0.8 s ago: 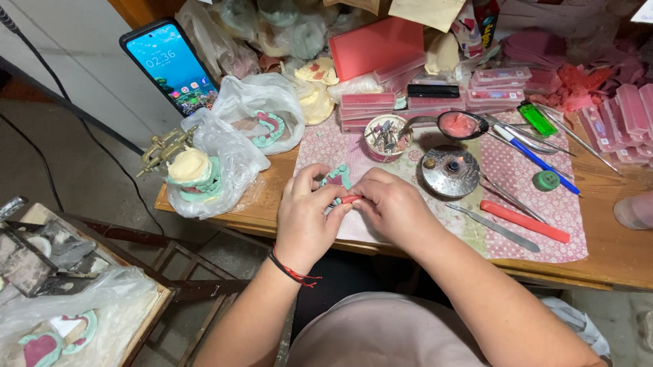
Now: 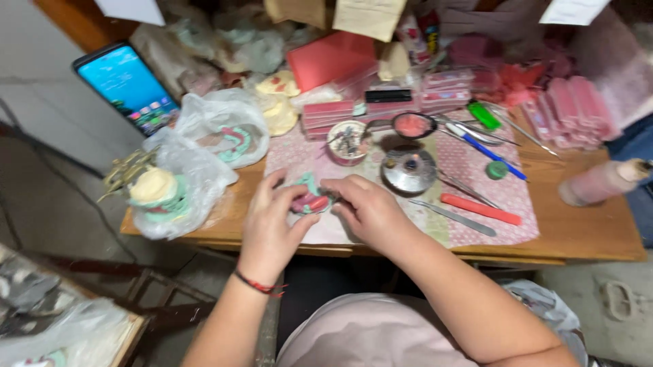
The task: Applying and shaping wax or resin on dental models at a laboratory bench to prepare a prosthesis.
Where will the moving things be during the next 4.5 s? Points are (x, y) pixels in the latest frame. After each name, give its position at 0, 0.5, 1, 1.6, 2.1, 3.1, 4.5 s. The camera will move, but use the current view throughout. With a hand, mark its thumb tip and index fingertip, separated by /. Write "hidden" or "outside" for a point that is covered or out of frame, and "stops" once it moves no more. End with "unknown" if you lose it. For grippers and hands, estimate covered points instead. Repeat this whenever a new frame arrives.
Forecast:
long red wax stick: (481, 209) (472, 208) (433, 228) (405, 215) (423, 213) (423, 210) (359, 205)
flat metal scalpel: (456, 217) (456, 217) (456, 217) (473, 221) (495, 223) (449, 220) (495, 218)
left hand: (316, 216)/(306, 191) (310, 218)/(287, 164) (353, 231)/(330, 192) (400, 225)/(401, 204) (417, 223)/(412, 213) (421, 217)/(408, 218) (428, 216)/(416, 209)
right hand: (331, 206)/(322, 188) (499, 217)/(495, 202) (442, 245)/(438, 234) (480, 232)/(471, 218) (490, 236)/(487, 221) (452, 246)/(440, 225) (491, 223)/(491, 220)

